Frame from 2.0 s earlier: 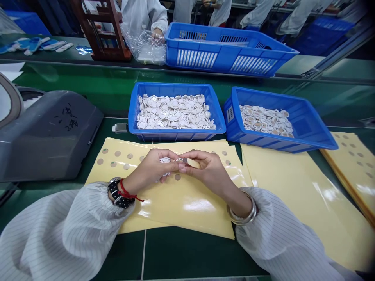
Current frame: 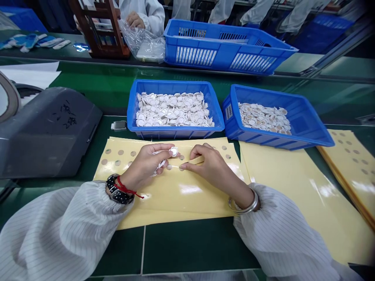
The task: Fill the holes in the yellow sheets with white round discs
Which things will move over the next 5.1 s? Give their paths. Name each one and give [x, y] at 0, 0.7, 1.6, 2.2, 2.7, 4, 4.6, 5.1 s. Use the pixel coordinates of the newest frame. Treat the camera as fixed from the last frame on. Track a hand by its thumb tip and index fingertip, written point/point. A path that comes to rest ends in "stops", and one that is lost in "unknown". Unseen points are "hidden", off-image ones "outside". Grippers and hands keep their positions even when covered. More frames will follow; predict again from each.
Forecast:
yellow-handled blade tool: [196, 160] [196, 156] [195, 156] [195, 156] [192, 161] [196, 154] [204, 155] [201, 153]
handful of white discs: [158, 164] [162, 164] [163, 165] [163, 165] [163, 164] [166, 168] [156, 164] [157, 164]
white round disc: [173, 151] [177, 155] [177, 156] [178, 156] [181, 157] hidden hidden hidden
white round disc: hidden hidden hidden hidden hidden [181, 154] [172, 154] [172, 154]
left hand: [179, 151]/[178, 148] [178, 152]/[180, 154] [177, 153]/[182, 154] [180, 155]/[182, 158] [181, 154]/[180, 148] [182, 146]/[183, 164] [172, 151]/[175, 156] [173, 151]/[177, 155]
right hand: [181, 165]/[194, 162] [182, 152]/[192, 155] [182, 152]/[192, 155] [183, 153]/[192, 156] [176, 161]/[177, 158] [184, 149]/[184, 153] [192, 158]/[194, 150] [188, 153]/[197, 155]

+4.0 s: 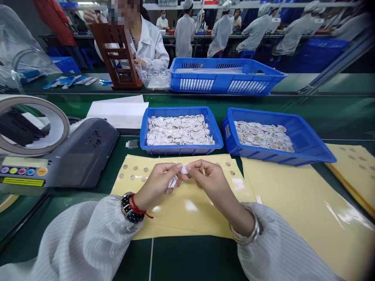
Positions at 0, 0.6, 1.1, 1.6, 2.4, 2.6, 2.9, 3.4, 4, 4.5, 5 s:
yellow-handled blade tool: [198, 169] [207, 171] [204, 169] [196, 170] [194, 170] [194, 170] [201, 161] [259, 140] [197, 176] [201, 169] [196, 171]
handful of white discs: [172, 182] [164, 178] [164, 179] [165, 179] [166, 179] [166, 179] [166, 180] [166, 179] [166, 177] [168, 172] [168, 173]
left hand: [185, 163]/[187, 179] [178, 166]/[180, 171] [178, 167]/[182, 171] [178, 168]/[183, 172] [179, 169]/[183, 172] [180, 169]/[183, 171] [180, 169]/[183, 173] [174, 161]/[175, 163] [175, 164]/[180, 165] [179, 173]/[178, 163] [180, 176]/[178, 165]
right hand: [187, 165]/[188, 168] [196, 174]/[198, 167] [192, 169]/[201, 171] [182, 167]/[194, 171] [181, 167]/[192, 170] [180, 168]/[191, 171] [186, 163]/[194, 161] [235, 140]/[246, 132] [190, 175]/[193, 178] [189, 166]/[200, 168] [185, 167]/[195, 170]

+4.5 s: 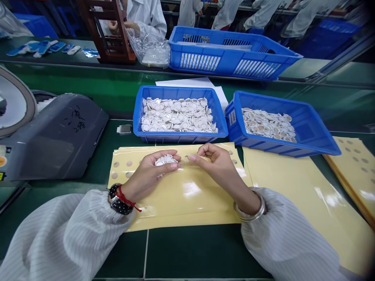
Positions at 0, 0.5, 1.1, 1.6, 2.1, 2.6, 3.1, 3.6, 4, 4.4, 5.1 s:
yellow-handled blade tool: [203, 159] [197, 161] [196, 161] [194, 161] [192, 157] [192, 156] [191, 156] [191, 156] [193, 149] [211, 146] [213, 182]
handful of white discs: [165, 162] [165, 163] [159, 161] [160, 165] [157, 166] [158, 166] [157, 166] [157, 167] [156, 165] [158, 168] [154, 164]
white round disc: hidden [175, 163] [173, 158] [173, 158] [172, 157] [173, 156] [174, 156] [173, 156] [172, 154] hidden hidden
white round disc: hidden hidden [162, 177] [166, 187] [166, 187] [166, 187] [166, 187] [166, 187] [166, 187] [166, 187] [163, 170]
left hand: [178, 163]/[177, 151] [178, 166]/[177, 154] [173, 156]/[174, 154] [172, 157]/[173, 155] [171, 152]/[171, 152] [172, 154]/[171, 154] [172, 153]/[172, 154] [173, 154]/[172, 154] [172, 153]/[170, 155] [170, 155]/[172, 157] [164, 182]/[170, 180]
right hand: [189, 156]/[200, 158] [184, 157]/[194, 159] [184, 158]/[194, 161] [182, 159]/[192, 162] [181, 152]/[192, 155] [178, 155]/[189, 157] [176, 156]/[188, 158] [176, 155]/[188, 157] [183, 149]/[188, 147] [203, 143]/[201, 143] [206, 182]/[204, 162]

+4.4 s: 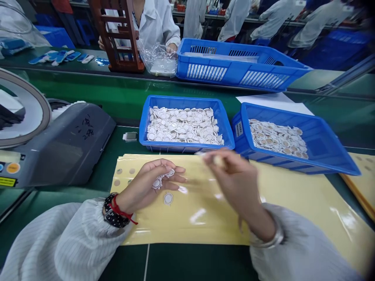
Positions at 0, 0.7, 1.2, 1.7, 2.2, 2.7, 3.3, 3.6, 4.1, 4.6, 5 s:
yellow-handled blade tool: [217, 160] [218, 195] [234, 200] [210, 169] [213, 169] [199, 172] [196, 176] [197, 177] [196, 177] [197, 176] [197, 170]
handful of white discs: [162, 179] [158, 175] [154, 172] [157, 176] [158, 171] [160, 175] stops
white round disc: [168, 198] [167, 181] [165, 165] [171, 167] [173, 171] [176, 176] [177, 176] stops
left hand: [174, 166]/[176, 168] [167, 194]/[173, 191] [164, 160]/[164, 181] [170, 164]/[176, 166] [175, 170]/[173, 169] [173, 173]/[176, 175] [176, 177]/[174, 172] [177, 177]/[176, 174] stops
right hand: [209, 156]/[207, 155] [210, 194]/[209, 173] [223, 198]/[223, 176] [204, 166]/[204, 167] [195, 173]/[207, 171] [184, 167]/[194, 171] [181, 175]/[193, 177] [180, 176]/[192, 178] [180, 175]/[193, 178] [181, 176]/[193, 179] [183, 173]/[187, 168]

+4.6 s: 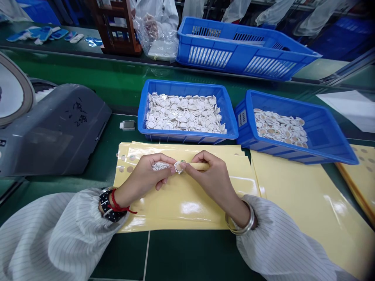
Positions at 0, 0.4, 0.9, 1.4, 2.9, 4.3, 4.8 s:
yellow-handled blade tool: [198, 166] [199, 160] [195, 164] [304, 126] [186, 161] [182, 159] [209, 154]
handful of white discs: [160, 166] [161, 166] [162, 168] [154, 165] [156, 172] [155, 174] [153, 166]
white round disc: [179, 167] [181, 167] [182, 170] [293, 109] hidden hidden hidden
left hand: [179, 167]/[176, 166] [180, 167]/[177, 166] [181, 169]/[179, 168] [167, 154]/[172, 154] [170, 157]/[176, 157] [171, 158]/[176, 160] [169, 157]/[169, 148]
right hand: [181, 166]/[194, 169] [184, 163]/[188, 158] [181, 164]/[187, 174] [272, 123]/[290, 111] [172, 159]/[184, 161] [170, 162]/[174, 155] [210, 146]/[206, 143]

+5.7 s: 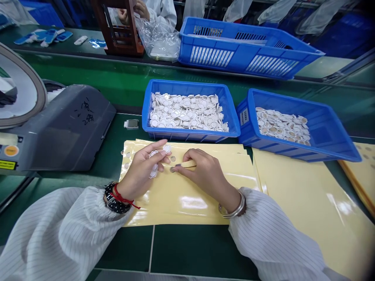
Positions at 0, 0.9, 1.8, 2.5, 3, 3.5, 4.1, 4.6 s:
yellow-handled blade tool: [187, 164] [192, 162] [194, 158] [193, 159] [199, 150] [198, 153] [196, 156] [196, 156]
handful of white discs: [154, 163] [153, 164] [157, 166] [157, 167] [158, 166] [144, 158] [153, 158] [153, 160]
white round disc: [167, 150] [169, 150] [175, 157] [175, 157] [176, 159] hidden hidden hidden
white round disc: hidden hidden hidden hidden hidden hidden [162, 151] [168, 157]
left hand: [169, 151]/[168, 142] [171, 152]/[169, 147] [175, 158]/[175, 154] [175, 158]/[176, 154] [178, 159]/[176, 156] [150, 137]/[159, 145] [165, 145]/[170, 150] [174, 157]/[173, 153]
right hand: [175, 168]/[187, 164] [177, 163]/[188, 162] [179, 154]/[188, 157] [179, 155]/[188, 157] [183, 152]/[189, 150] unknown

